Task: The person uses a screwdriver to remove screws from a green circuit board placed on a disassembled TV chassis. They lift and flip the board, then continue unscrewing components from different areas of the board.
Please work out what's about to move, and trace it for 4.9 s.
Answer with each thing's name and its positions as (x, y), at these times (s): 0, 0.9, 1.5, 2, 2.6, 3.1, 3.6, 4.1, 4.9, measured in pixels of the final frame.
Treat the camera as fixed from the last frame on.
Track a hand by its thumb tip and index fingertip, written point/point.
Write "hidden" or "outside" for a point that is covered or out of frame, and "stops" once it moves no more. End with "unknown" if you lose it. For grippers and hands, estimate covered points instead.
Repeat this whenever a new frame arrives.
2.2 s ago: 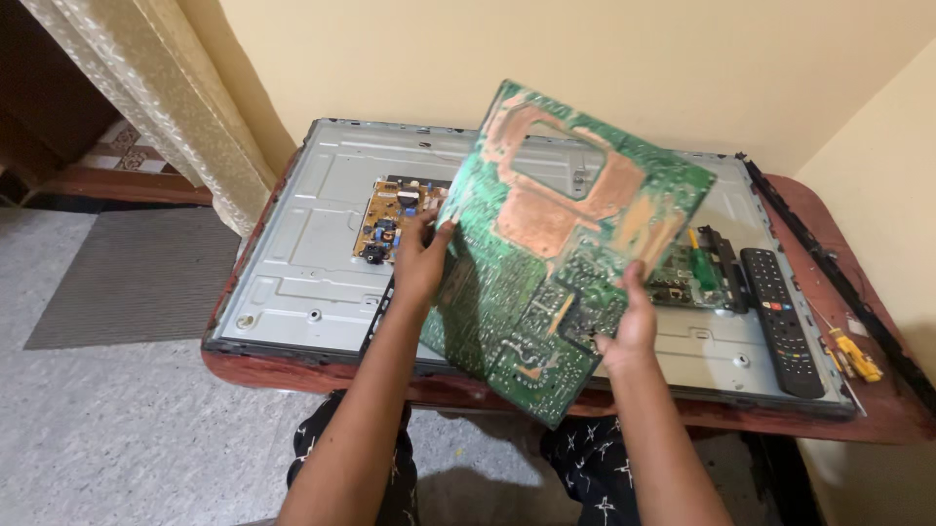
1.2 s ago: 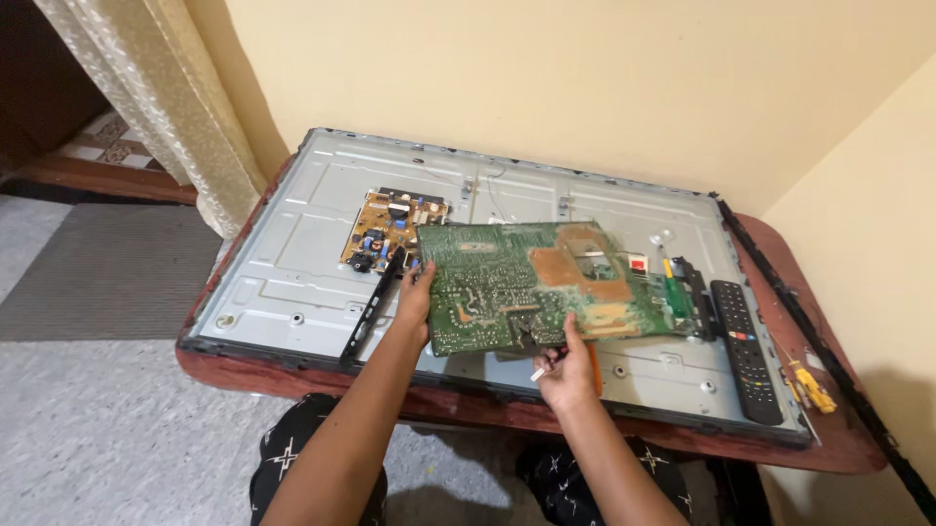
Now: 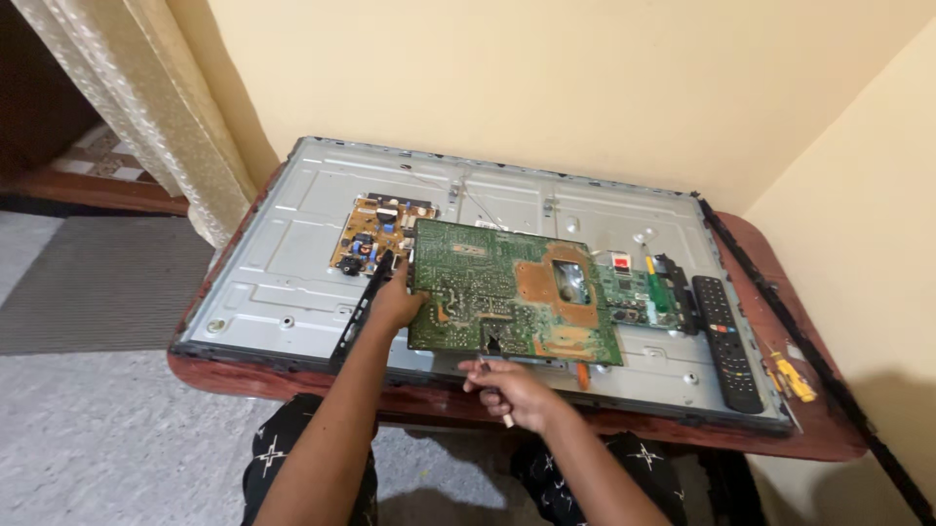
red and black screwdriver: (496, 397) (529, 317) (645, 320) (647, 319) (492, 296) (486, 296) stops
left hand: (426, 297)/(400, 259) (403, 351)/(400, 317) (405, 334)/(410, 308) (410, 331)/(411, 303) (435, 345)/(407, 303) (452, 366)/(443, 283) (458, 354)/(457, 293) stops
right hand: (476, 373)/(462, 369) (520, 298)/(511, 290) (633, 325)/(627, 319) (637, 318)/(638, 316) (483, 292)/(484, 292) (478, 310)/(491, 306) (476, 307)/(487, 297) (476, 308)/(485, 284) (471, 309)/(487, 302)

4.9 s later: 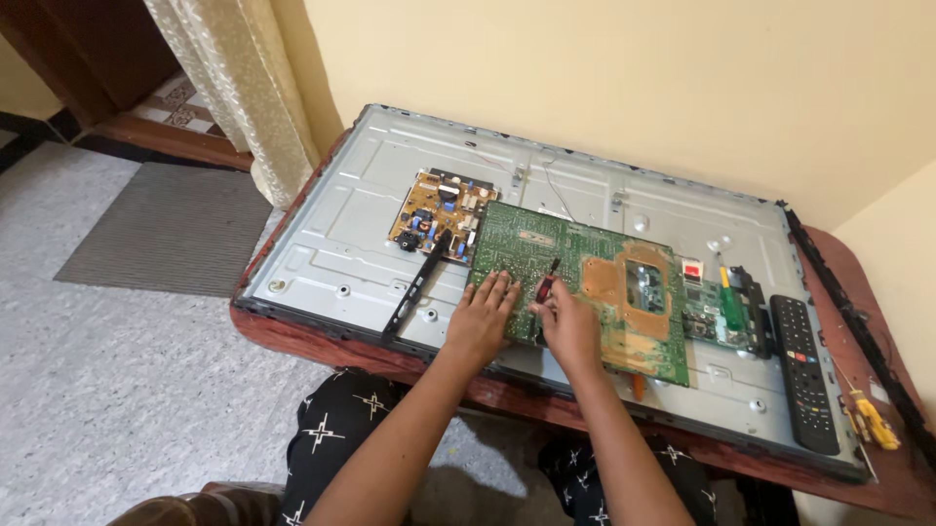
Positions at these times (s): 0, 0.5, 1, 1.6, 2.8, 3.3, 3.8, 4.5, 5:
red and black screwdriver: (544, 289) (544, 297) (547, 292) (532, 304) (530, 299) stops
left hand: (509, 344)/(517, 282) (548, 304)/(546, 286) (544, 304)/(547, 288) (533, 317)/(534, 303) (530, 317)/(527, 304) (529, 317)/(523, 308) (530, 314)/(526, 305) stops
right hand: (532, 304)/(548, 299) (549, 319)/(544, 306) (539, 323)/(544, 311) (554, 328)/(564, 298) stops

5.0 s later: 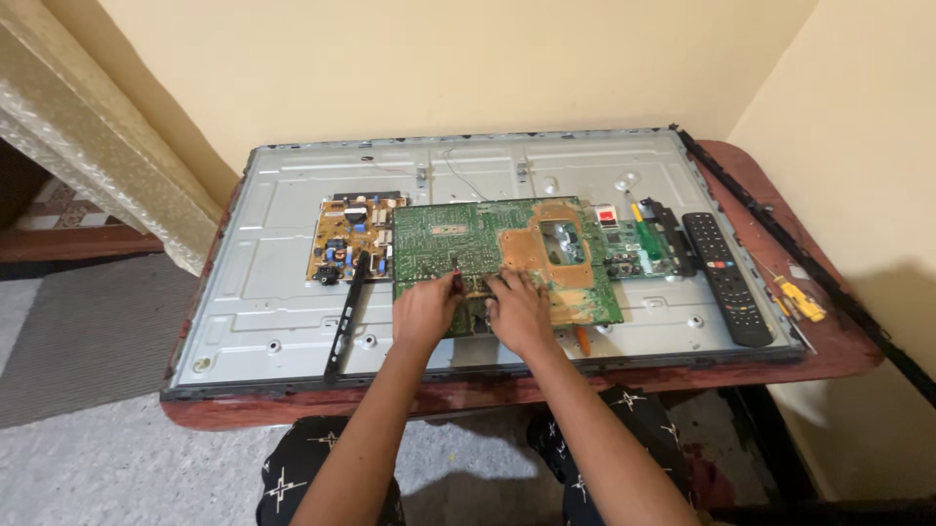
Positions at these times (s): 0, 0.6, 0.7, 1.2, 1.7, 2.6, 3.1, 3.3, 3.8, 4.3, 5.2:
red and black screwdriver: (458, 282) (458, 286) (459, 284) (455, 285) (447, 294) (457, 288) (453, 283) (455, 284) (463, 288) (461, 284) (413, 255)
left hand: (463, 297)/(458, 289) (465, 305)/(459, 296) (464, 300)/(460, 291) (462, 300)/(456, 290) (459, 303)/(454, 295) (463, 307)/(455, 298) (463, 301)/(454, 291) (463, 300)/(454, 292) (465, 306)/(458, 294) (464, 303)/(459, 290) (435, 265)/(431, 260)
right hand: (491, 301)/(489, 274) (491, 301)/(488, 275) (491, 301)/(489, 275) (490, 302)/(488, 276) (492, 301)/(489, 272) (492, 301)/(489, 276) (492, 301)/(488, 275) (493, 302)/(489, 275) (493, 301)/(490, 276) (493, 302)/(490, 276) (579, 339)/(605, 341)

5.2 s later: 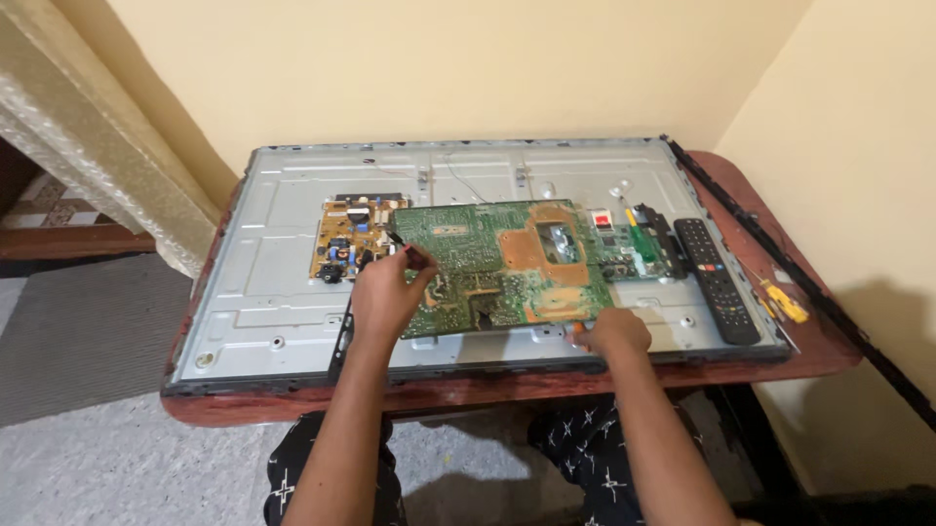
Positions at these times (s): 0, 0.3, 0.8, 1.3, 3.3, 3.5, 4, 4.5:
red and black screwdriver: (412, 257) (407, 255) (407, 253) (413, 265) outside (91, 512) (376, 271) (369, 258)
orange toothbrush: (578, 333) (577, 338) (604, 340) (560, 371) hidden hidden (435, 458) (370, 315)
left hand: (434, 268)/(429, 262) (427, 267)/(417, 262) (425, 267)/(421, 260) (431, 276)/(426, 269) (133, 500)/(99, 495) (222, 448)/(201, 436) (400, 277)/(392, 271) (405, 268)/(399, 261)
right hand: (572, 344)/(597, 346) (580, 358)/(591, 360) (620, 353)/(604, 329) (618, 387)/(598, 371) (470, 463)/(463, 457) (464, 474)/(459, 470) (447, 473)/(443, 473) (420, 308)/(403, 297)

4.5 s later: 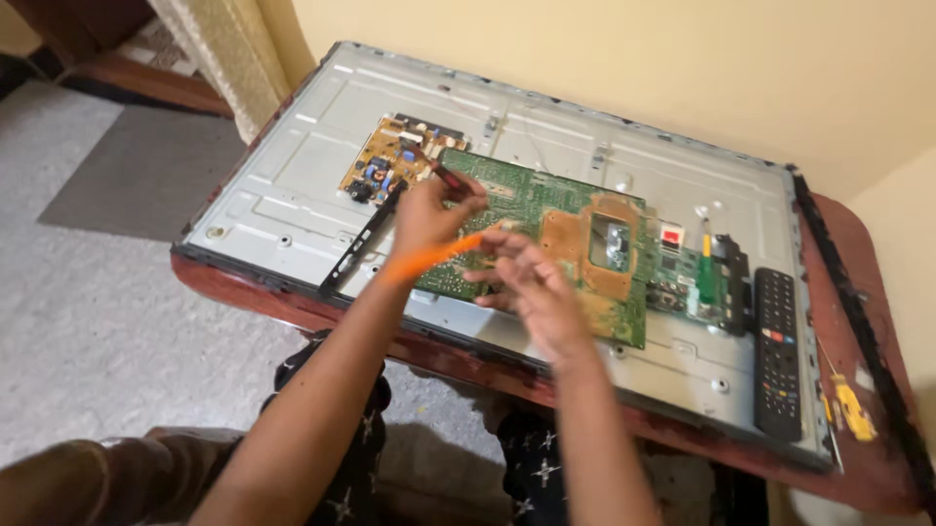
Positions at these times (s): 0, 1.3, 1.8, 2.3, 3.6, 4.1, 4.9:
red and black screwdriver: (450, 180) (531, 188) (513, 181) (491, 202) (520, 227) (527, 230) (526, 237)
orange toothbrush: (446, 251) (556, 203) (588, 230) (588, 265) (724, 274) (724, 278) (721, 295)
left hand: (486, 204)/(481, 194) (547, 225)/(559, 235) (518, 222)/(519, 200) (505, 235)/(495, 221) (520, 248)/(516, 237) (528, 251)/(524, 237) (524, 259)/(520, 231)
right hand: (498, 257)/(480, 237) (564, 212)/(543, 219) (595, 257)/(601, 235) (609, 277)/(589, 256) (739, 302)/(738, 280) (723, 277)/(730, 256) (521, 307)/(534, 243)

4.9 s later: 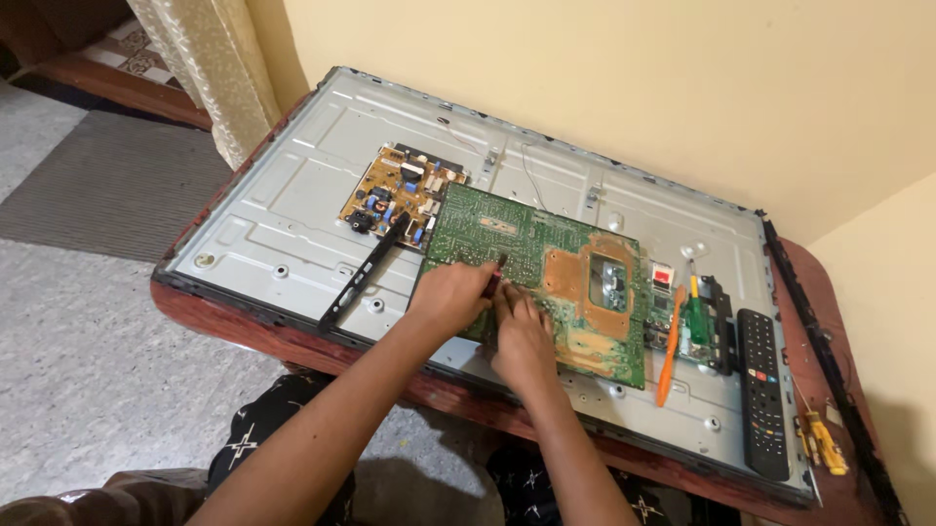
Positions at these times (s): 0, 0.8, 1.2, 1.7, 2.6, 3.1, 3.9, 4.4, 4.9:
right hand: (484, 350)/(500, 288) (499, 357)/(501, 289) (503, 345)/(501, 286) (503, 348)/(504, 297) (497, 351)/(504, 288) (500, 350)/(502, 287) (499, 353)/(505, 288) (490, 356)/(503, 285) (491, 357)/(502, 294)

